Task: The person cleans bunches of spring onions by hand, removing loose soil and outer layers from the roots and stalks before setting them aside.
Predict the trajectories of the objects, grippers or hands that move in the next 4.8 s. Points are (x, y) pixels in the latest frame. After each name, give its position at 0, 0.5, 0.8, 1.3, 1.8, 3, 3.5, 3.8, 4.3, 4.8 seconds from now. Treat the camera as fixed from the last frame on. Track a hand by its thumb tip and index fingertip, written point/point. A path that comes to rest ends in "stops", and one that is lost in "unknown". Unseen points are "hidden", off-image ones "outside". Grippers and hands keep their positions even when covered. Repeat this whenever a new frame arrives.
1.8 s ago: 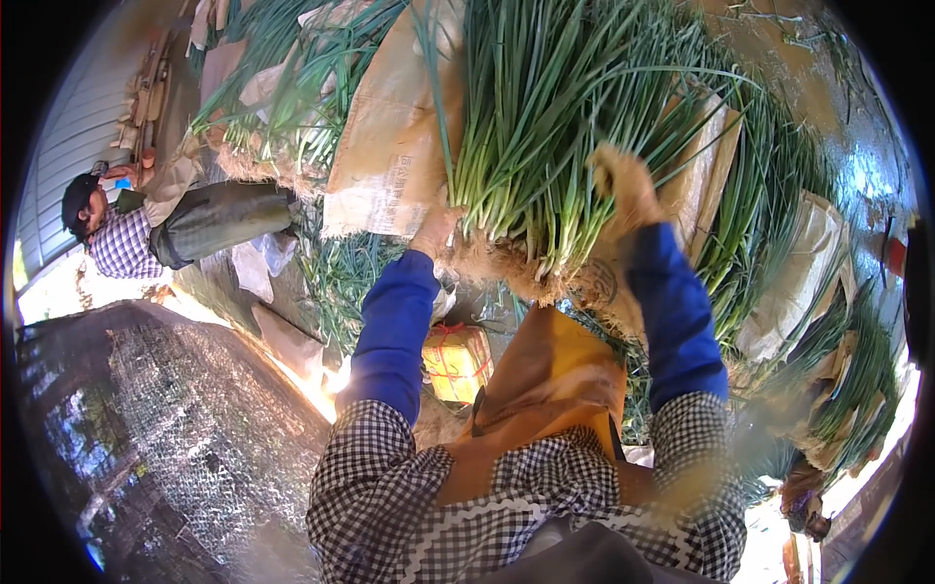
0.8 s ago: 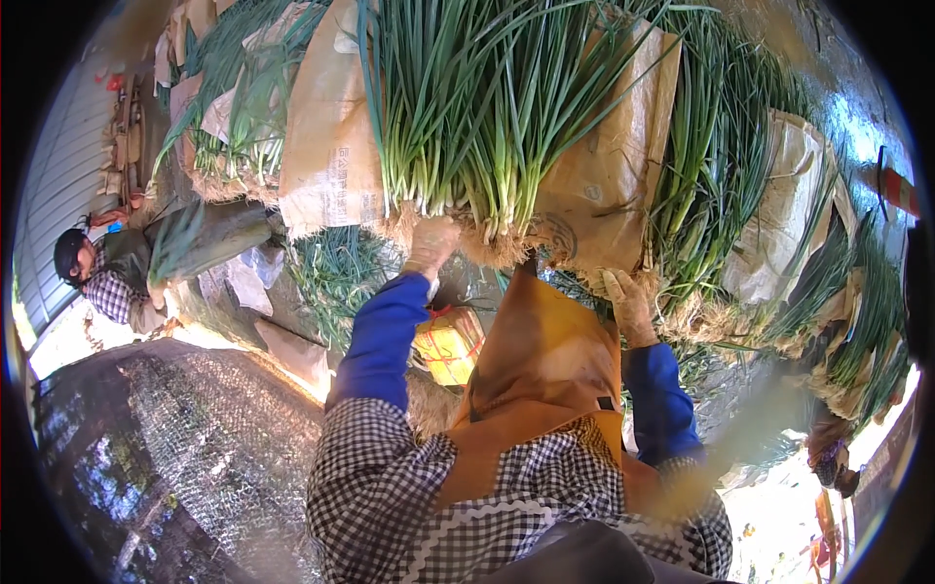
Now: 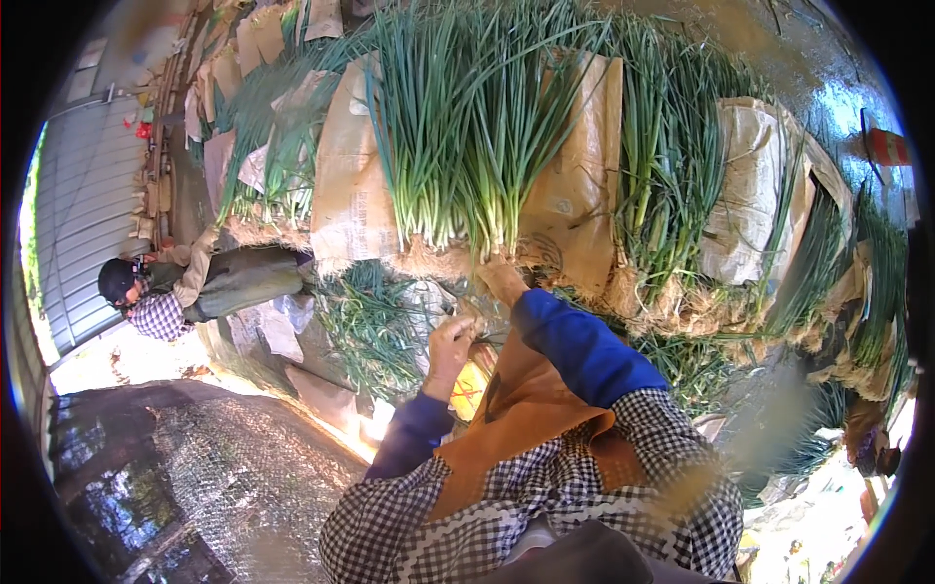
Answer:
bunch of spring onions: hidden hidden hidden (653, 185) (651, 218) (673, 265) (660, 288) (646, 279) (664, 294) (650, 281)
left hand: (471, 327)/(471, 319) (450, 338)/(453, 331) (453, 398)/(452, 396) (483, 334)/(476, 341) (461, 254)/(462, 258) (647, 362)/(654, 357) (636, 353)/(642, 354) (628, 339)/(635, 340) (634, 352)/(639, 355) (624, 362)/(619, 345)
right hand: (474, 275)/(475, 269) (467, 266)/(467, 275) (458, 233)/(468, 237) (621, 248)/(645, 229) (698, 250)/(706, 248) (661, 337)/(648, 324) (681, 317)/(661, 320) (657, 296)/(652, 302) (681, 320)/(683, 304) (637, 292)/(652, 292)

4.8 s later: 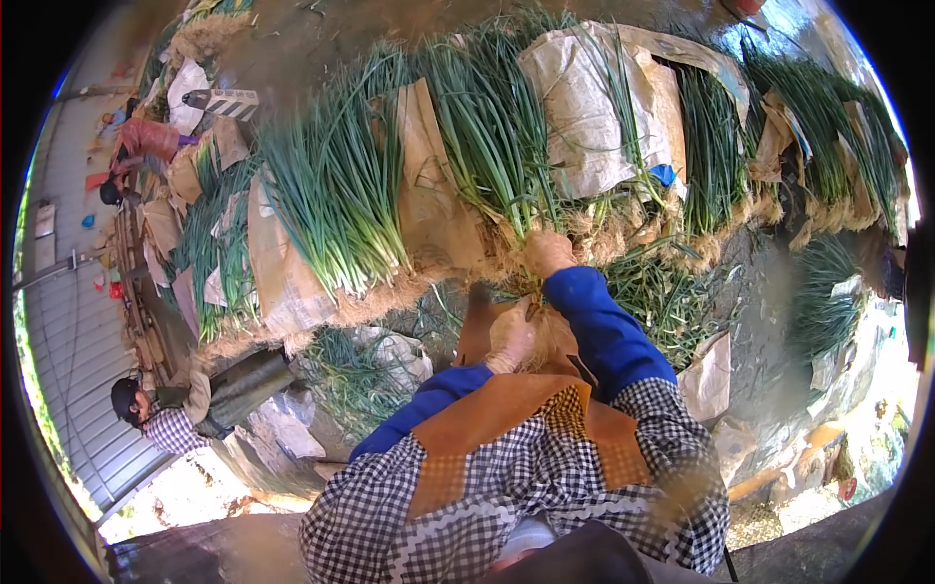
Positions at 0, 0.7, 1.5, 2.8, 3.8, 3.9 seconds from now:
left hand: (534, 314)/(525, 302) (541, 306)/(544, 307) (529, 289)/(534, 288) (505, 298)/(522, 303) (501, 301)/(500, 292) (497, 301)/(493, 291)
right hand: (514, 249)/(535, 243) (540, 255)/(556, 263) (608, 331)/(615, 334) (505, 262)/(511, 276) (506, 264)/(505, 266) (502, 263)/(501, 267)

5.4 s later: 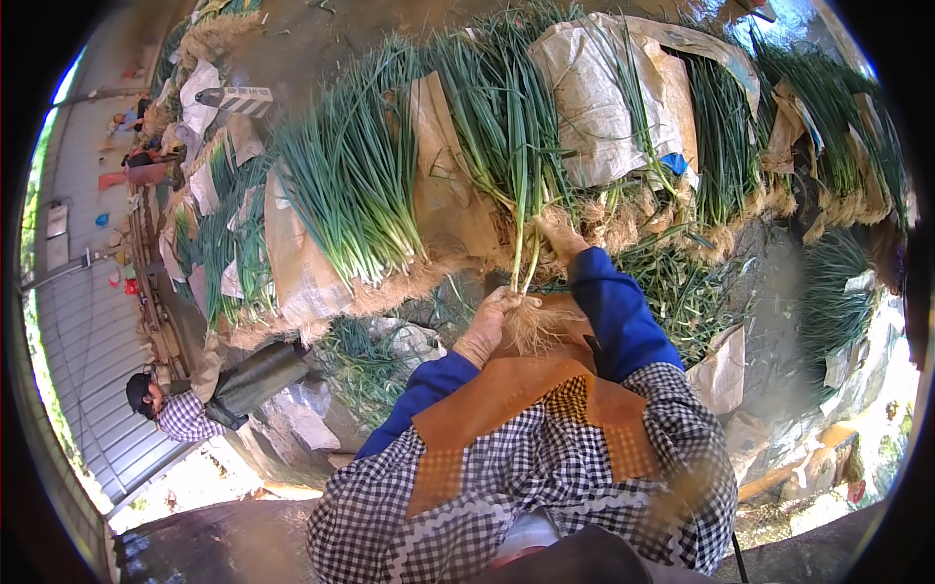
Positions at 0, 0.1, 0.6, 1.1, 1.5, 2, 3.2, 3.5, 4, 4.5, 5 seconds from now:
bunch of spring onions: (526, 219) (523, 217) (521, 202) (491, 189) (442, 185) (411, 187) (507, 212) (499, 215) (494, 220) (498, 218) (491, 210)
left hand: (518, 296)/(522, 291) (517, 292)/(524, 292) (498, 268)/(507, 272) (483, 278)/(495, 280) (458, 265)/(470, 266) (465, 238)/(474, 236) (540, 282)/(542, 279) (540, 290)/(535, 281) (531, 290)/(531, 280) (528, 294)/(522, 276) (503, 285)/(516, 288)
right hand: (540, 216)/(533, 225) (533, 220)/(528, 218) (624, 328)/(632, 322) (573, 221)/(568, 231) (544, 221)/(543, 208) (557, 197)/(566, 197) (641, 317)/(651, 317) (517, 253)/(540, 254) (629, 305)/(633, 320) (532, 298)/(548, 303) (559, 247)/(555, 257)

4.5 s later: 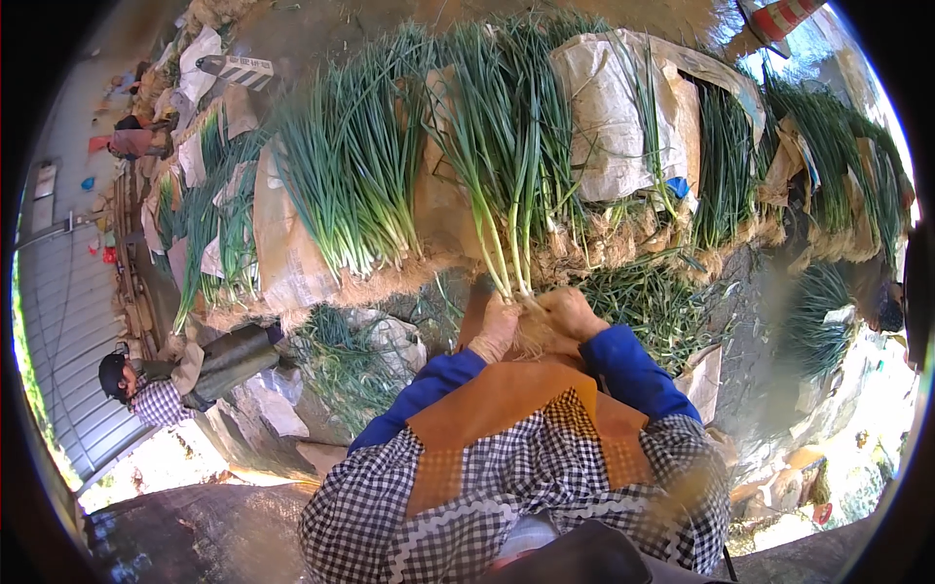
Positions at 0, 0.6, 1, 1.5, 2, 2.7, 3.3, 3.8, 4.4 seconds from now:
bunch of spring onions: (501, 222) (497, 214) (494, 229) (486, 235) (427, 180) (481, 235) (502, 227) (484, 219) (443, 217)
left hand: (523, 302)/(519, 283) (502, 292)/(515, 296) (522, 305)/(524, 304) (505, 314)/(511, 311) (449, 282)/(459, 265) (543, 303)/(549, 303) (536, 297)/(542, 295) (496, 296)/(511, 289) (467, 295)/(472, 286)
right hand: (531, 307)/(545, 312) (557, 257)/(552, 266) (526, 262)/(530, 264) (613, 171)/(603, 169) (549, 224)/(563, 220) (553, 263)/(556, 272) (576, 295)/(560, 296) (584, 264)/(591, 256) (616, 339)/(616, 341)

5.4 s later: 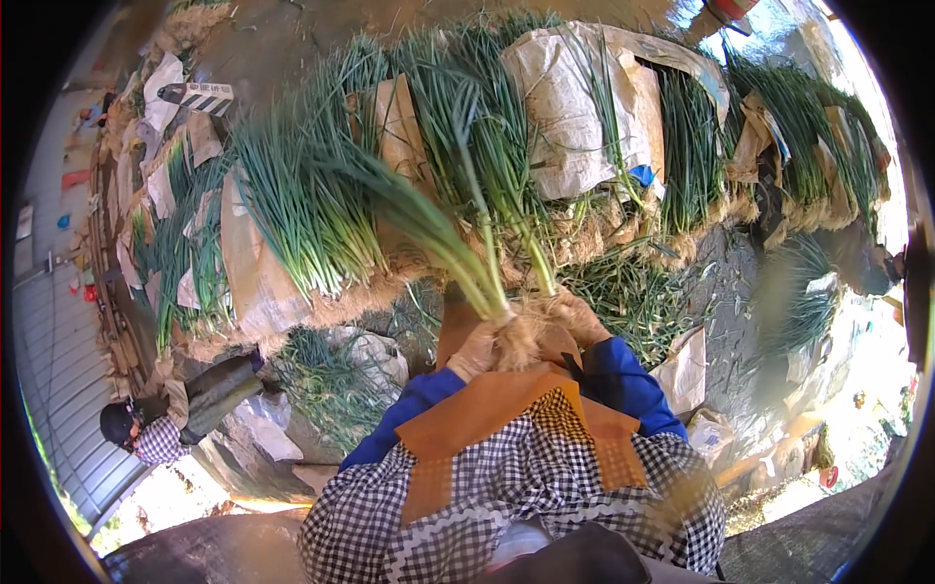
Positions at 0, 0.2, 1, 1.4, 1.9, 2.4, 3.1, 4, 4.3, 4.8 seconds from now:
bunch of spring onions: (456, 245) (482, 244) (463, 228) (471, 233) (462, 233) (458, 237) (465, 226) (442, 232) (393, 206) (405, 215)
left hand: (507, 316)/(516, 310) (526, 316)/(536, 313) (502, 284)/(506, 281) (504, 301)/(509, 297) (490, 301)/(499, 301) (482, 299)/(492, 298) (479, 291)/(488, 288) (478, 305)/(487, 294) (371, 283)/(395, 263) (422, 282)/(439, 255)
right hand: (551, 308)/(542, 293) (542, 308)/(532, 290) (618, 340)/(607, 348) (512, 265)/(516, 234) (619, 303)/(621, 298) (527, 294)/(529, 292) (542, 346)/(534, 342) (508, 298)/(505, 290) (505, 244)/(521, 242) (551, 249)/(553, 246)

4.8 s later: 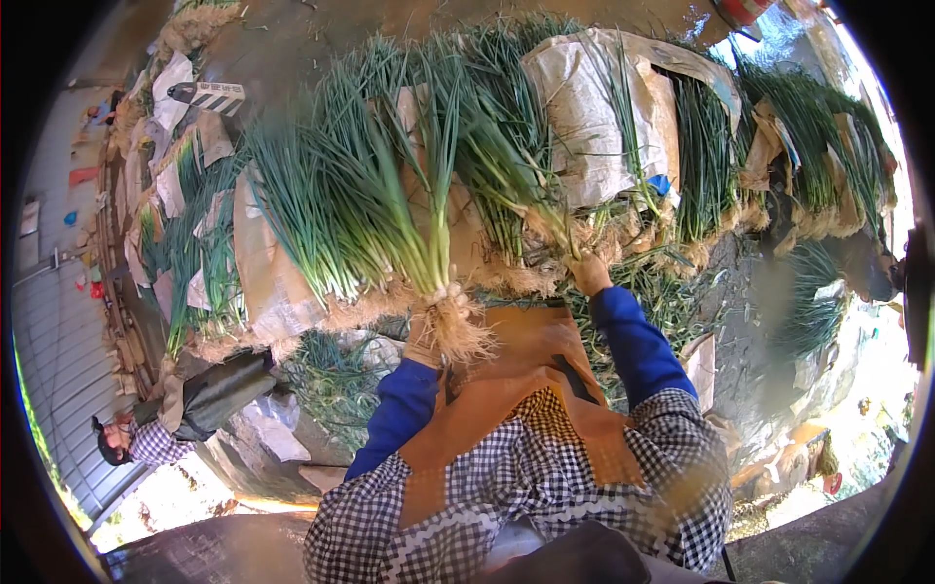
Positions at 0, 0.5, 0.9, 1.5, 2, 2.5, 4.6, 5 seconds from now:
bunch of spring onions: (421, 226) (476, 247) (463, 242) (452, 244) (421, 249) (447, 254) (447, 256) (457, 255)
left hand: (439, 293)/(455, 266) (526, 314)/(531, 309) (492, 304)/(497, 302) (476, 311)/(487, 297) (461, 322)/(468, 297) (494, 333)/(501, 302) (494, 314)/(500, 305) (500, 317)/(505, 310)
right hand: (565, 257)/(567, 255) (521, 259)/(522, 264) (637, 303)/(637, 313) (521, 304)/(523, 309) (533, 248)/(530, 250) (599, 320)/(604, 319) (573, 306)/(577, 319) (516, 303)/(517, 288)

